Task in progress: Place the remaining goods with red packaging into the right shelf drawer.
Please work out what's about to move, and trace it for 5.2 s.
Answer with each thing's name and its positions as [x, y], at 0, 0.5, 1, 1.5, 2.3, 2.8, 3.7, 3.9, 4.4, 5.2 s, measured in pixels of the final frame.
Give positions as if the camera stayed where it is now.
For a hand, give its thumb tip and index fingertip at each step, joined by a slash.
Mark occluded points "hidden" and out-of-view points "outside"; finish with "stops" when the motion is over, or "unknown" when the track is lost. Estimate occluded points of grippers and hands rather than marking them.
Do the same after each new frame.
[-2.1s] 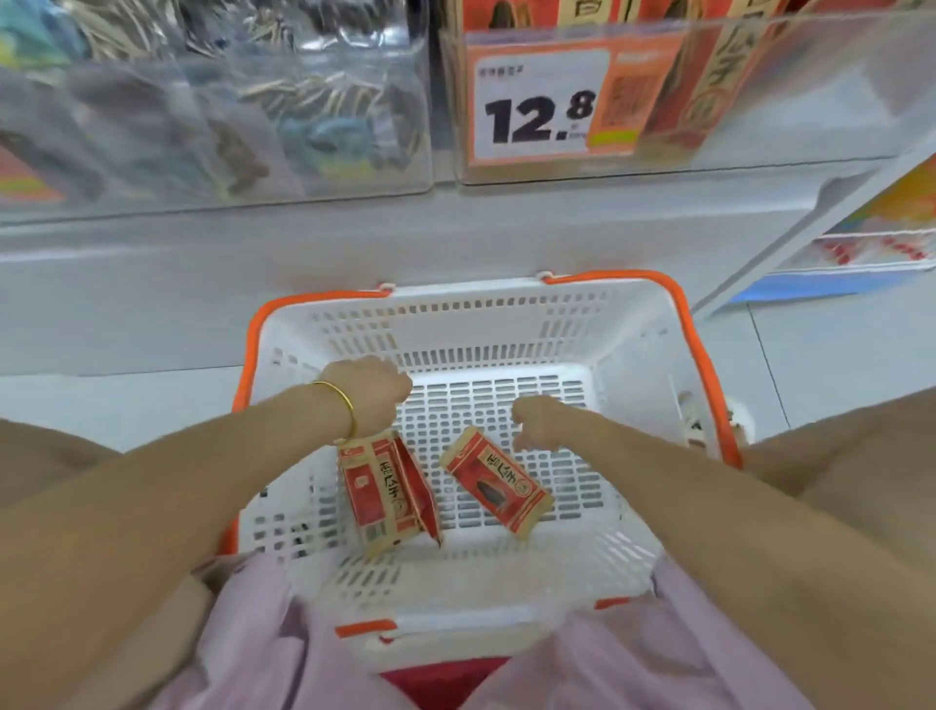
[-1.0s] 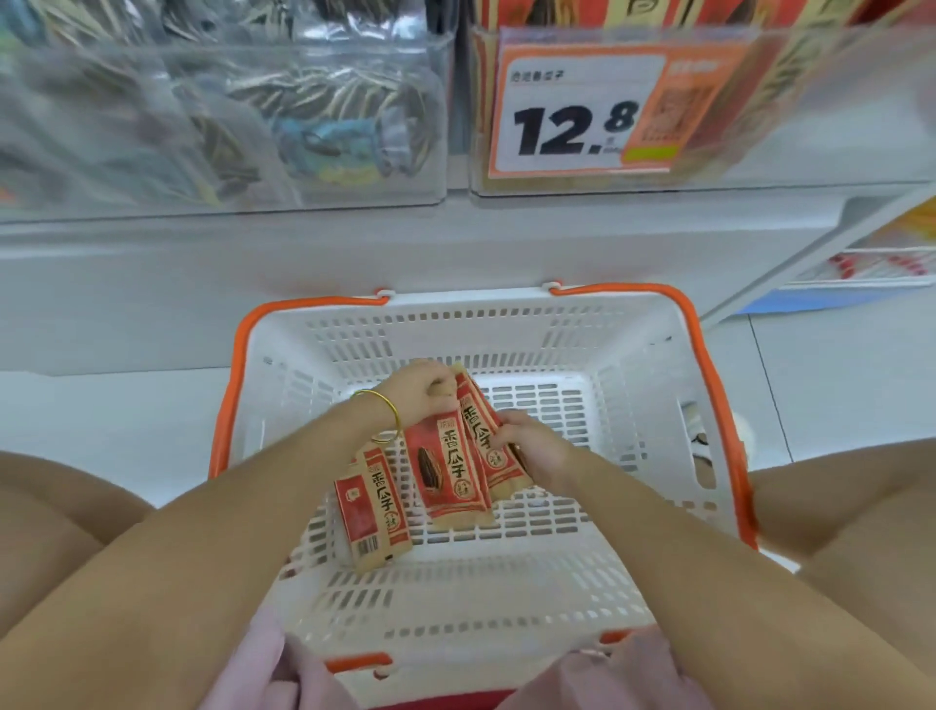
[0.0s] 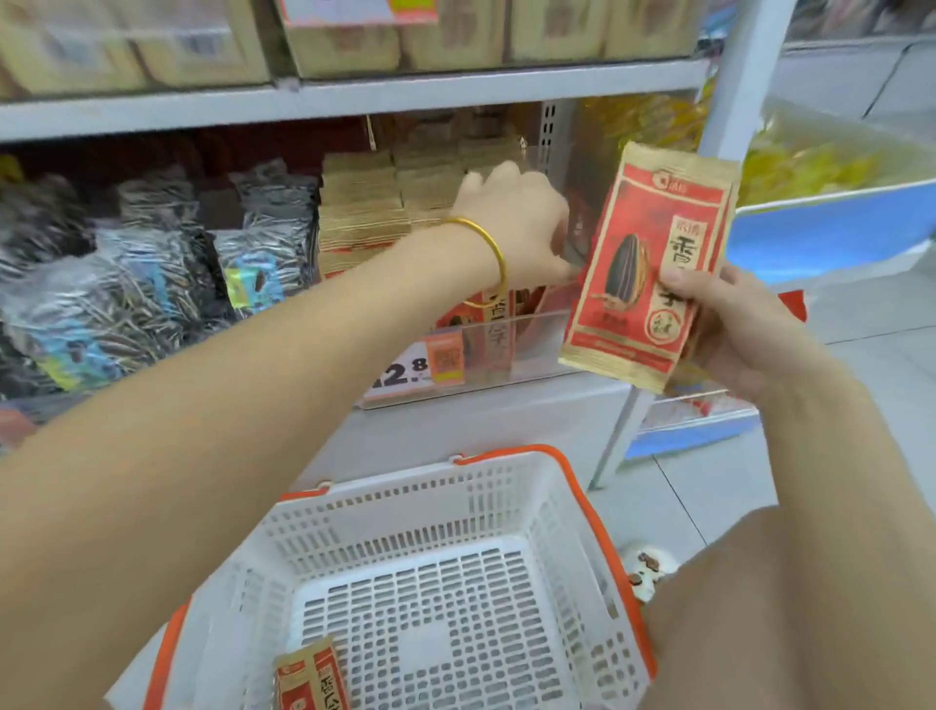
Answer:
red sunflower seed packet: [544, 308] [595, 123] [556, 224] [561, 223] [561, 223] [561, 223] hidden hidden hidden hidden
red sunflower seed packet: [651, 266] [567, 234] [556, 288] [558, 316] [558, 316] [558, 316] [558, 316] [558, 316] [558, 316] hidden
red sunflower seed packet: [312, 682] [312, 682] [312, 682] [312, 682] [272, 657] [397, 507] [579, 217] [590, 220] [591, 227] [572, 284]
left hand: [571, 251]/[549, 245] [511, 193]/[522, 203] [536, 172]/[534, 191] [488, 305]/[508, 305] [221, 608]/[231, 597] [393, 463]/[371, 467] [507, 217]/[534, 194] [526, 195]/[546, 190] [531, 199]/[542, 201] [567, 167]/[552, 168]
right hand: [658, 284]/[638, 268] [572, 248]/[585, 207] [549, 292]/[571, 205] [597, 291]/[622, 242] [301, 665]/[304, 674] [417, 479]/[415, 476] [582, 227]/[589, 202] [589, 236]/[604, 196] [604, 203]/[607, 175] [579, 278]/[579, 254]

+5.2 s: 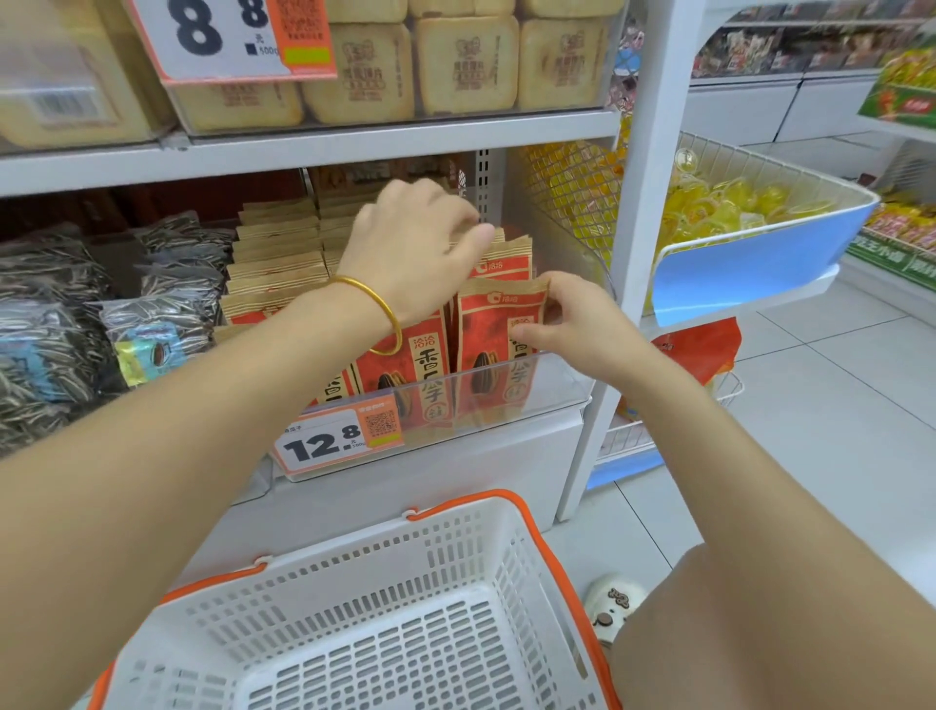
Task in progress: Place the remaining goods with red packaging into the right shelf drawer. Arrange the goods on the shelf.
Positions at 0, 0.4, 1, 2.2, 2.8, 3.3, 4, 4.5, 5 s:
red sunflower seed packet: [499, 347] [485, 306] stops
clear shelf drawer of red packets: [436, 414] [436, 414] [436, 414] [436, 414] [436, 414] [432, 407] [426, 374] [430, 379] [453, 375]
transparent sunflower seed bag with blue label: [37, 366] [37, 366] [37, 366] [37, 366] [37, 366] [37, 366] [37, 366] [37, 366] [63, 348]
left hand: [488, 221]/[477, 218] [470, 276]/[471, 235] [444, 254]/[422, 235] [397, 253]/[375, 233] [388, 265]/[370, 244] [362, 386]/[344, 399] [317, 354]/[330, 345] [315, 396]/[324, 381] outside
right hand: [514, 326]/[512, 303] [508, 228]/[462, 271] [506, 224]/[464, 267] [491, 196]/[446, 263] [513, 218]/[446, 283] [464, 371]/[453, 362] [437, 352]/[446, 343] [455, 362]/[453, 356] [100, 379]/[86, 373]

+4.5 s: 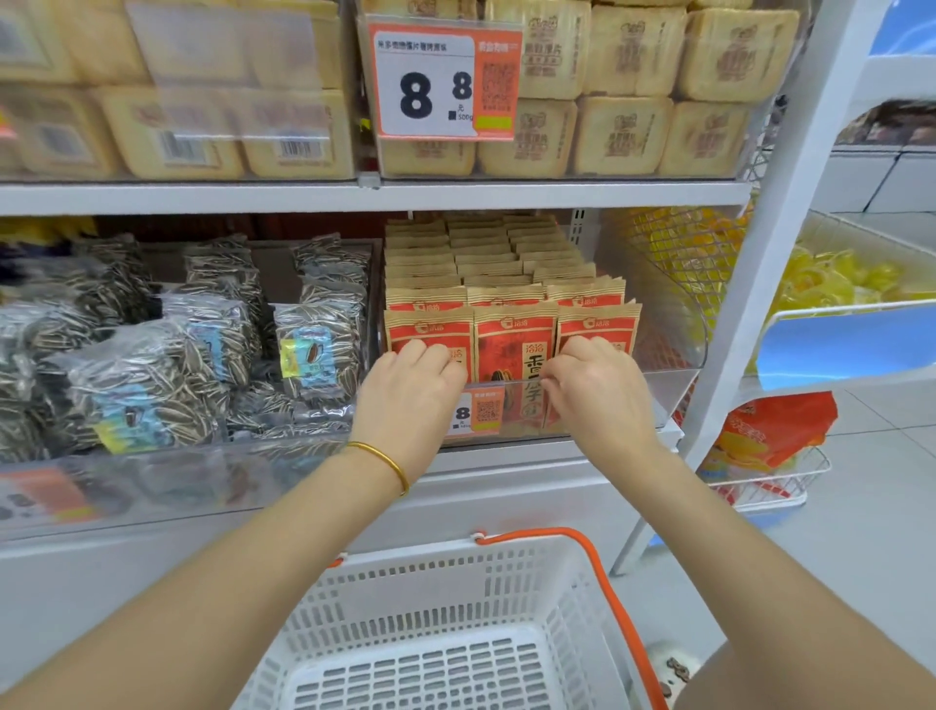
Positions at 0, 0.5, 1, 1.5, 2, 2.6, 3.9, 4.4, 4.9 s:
clear shelf drawer of red packets: [519, 408] [539, 408] stops
clear shelf drawer of transparent seed bags: [168, 487] [168, 487] [168, 487] [168, 487] [168, 487] [179, 466] [301, 439] stops
transparent sunflower seed bag with blue label: [143, 388] [214, 339] [190, 385] [187, 384] [157, 332] stops
left hand: [428, 410]/[441, 397] [165, 386]/[166, 337] [81, 331]/[43, 292] [92, 330]/[74, 283] [57, 416]/[41, 355] [78, 447]/[109, 437] [273, 298]/[261, 253] [301, 220]/[313, 225] [284, 219]/[312, 235]
right hand: [555, 396]/[557, 390] [279, 369]/[266, 363] [204, 383]/[255, 319] [216, 392]/[235, 318] [243, 402]/[223, 352] [227, 430]/[243, 432] [347, 343]/[341, 317] [318, 283]/[332, 266] [351, 319]/[332, 276]

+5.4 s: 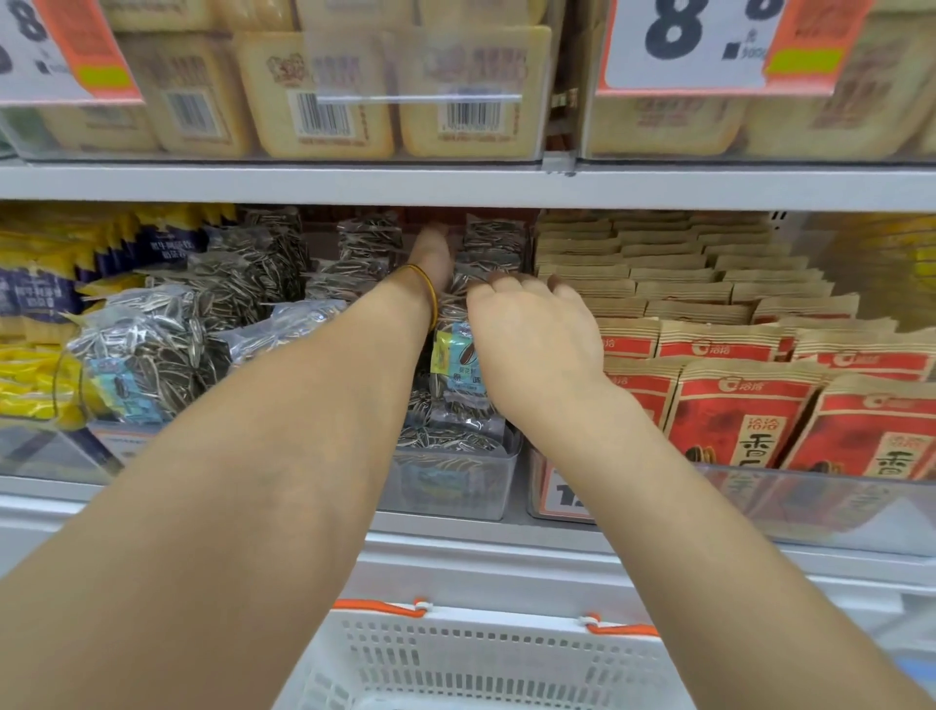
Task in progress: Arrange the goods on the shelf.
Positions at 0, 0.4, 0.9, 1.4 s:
left hand: [443, 219]/[456, 234] [440, 224]/[453, 242] [353, 256]/[380, 229] [181, 378]/[196, 345]
right hand: [498, 350]/[479, 292] [496, 340]/[483, 292] [446, 338]/[422, 282] [273, 399]/[308, 285]

